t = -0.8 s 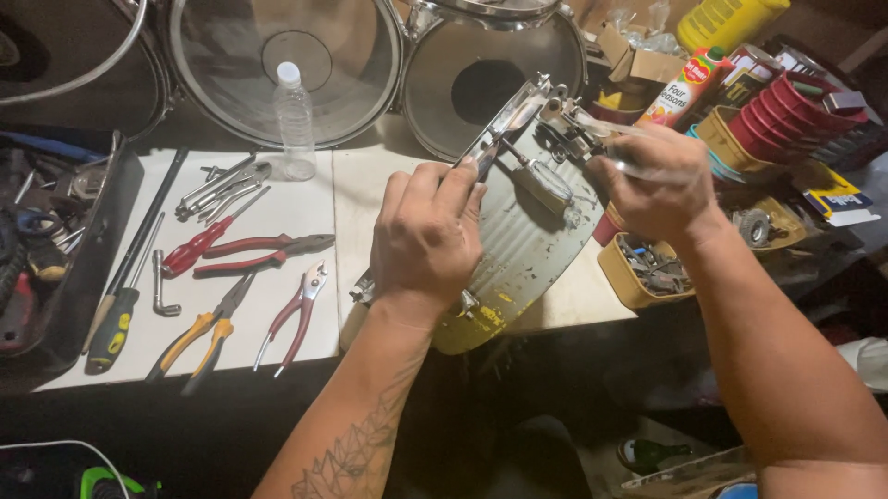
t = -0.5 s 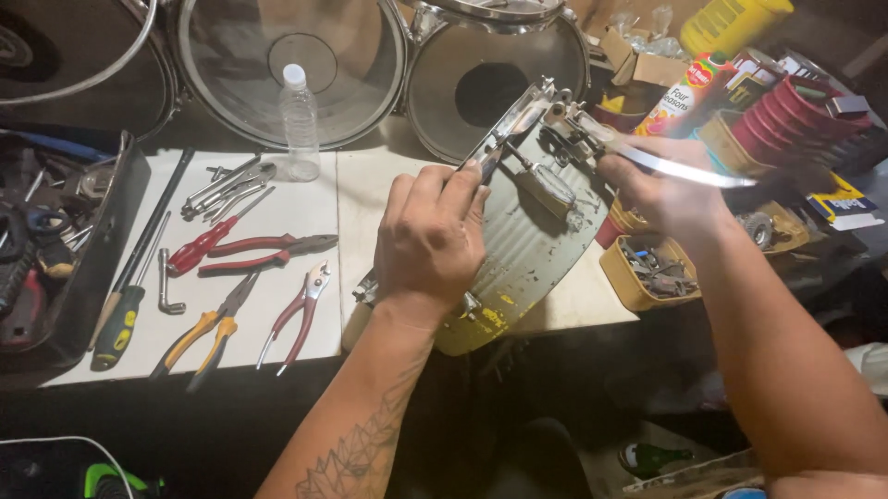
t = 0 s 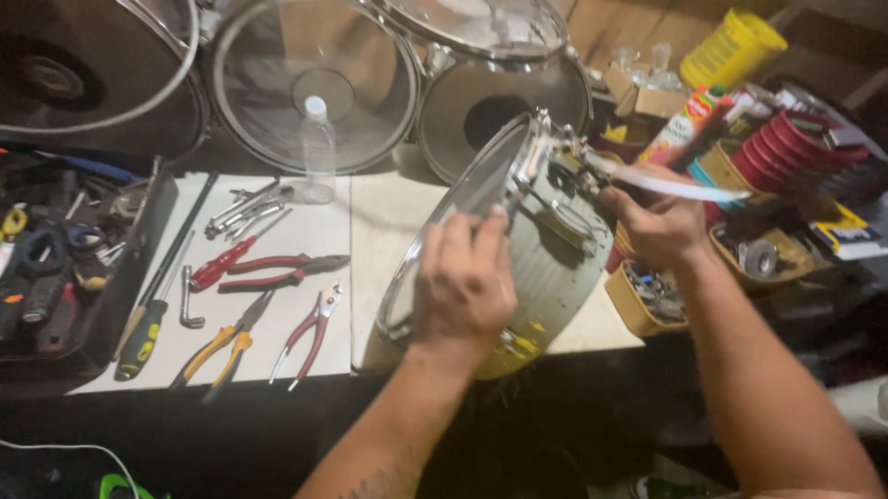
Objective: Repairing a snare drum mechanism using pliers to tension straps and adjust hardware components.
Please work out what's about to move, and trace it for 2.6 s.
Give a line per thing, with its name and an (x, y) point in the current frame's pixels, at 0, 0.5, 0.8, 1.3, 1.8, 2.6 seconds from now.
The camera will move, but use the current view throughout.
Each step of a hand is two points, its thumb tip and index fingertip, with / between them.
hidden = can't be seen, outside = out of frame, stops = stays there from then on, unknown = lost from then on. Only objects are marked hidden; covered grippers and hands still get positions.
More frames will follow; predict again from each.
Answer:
grey snare drum with chrome rim: (502, 249) (493, 243) (487, 243) (481, 238) (475, 231) (506, 239)
left hand: (503, 241)/(499, 217) (446, 185)/(453, 181) (428, 194)/(447, 189) (378, 210)/(413, 209) (470, 216)/(441, 173) (454, 160)/(449, 142)
right hand: (604, 192)/(613, 187) (601, 174)/(601, 168) (603, 172)/(602, 169) (596, 163)/(594, 159) (573, 192)/(587, 202) (546, 265)/(537, 239)

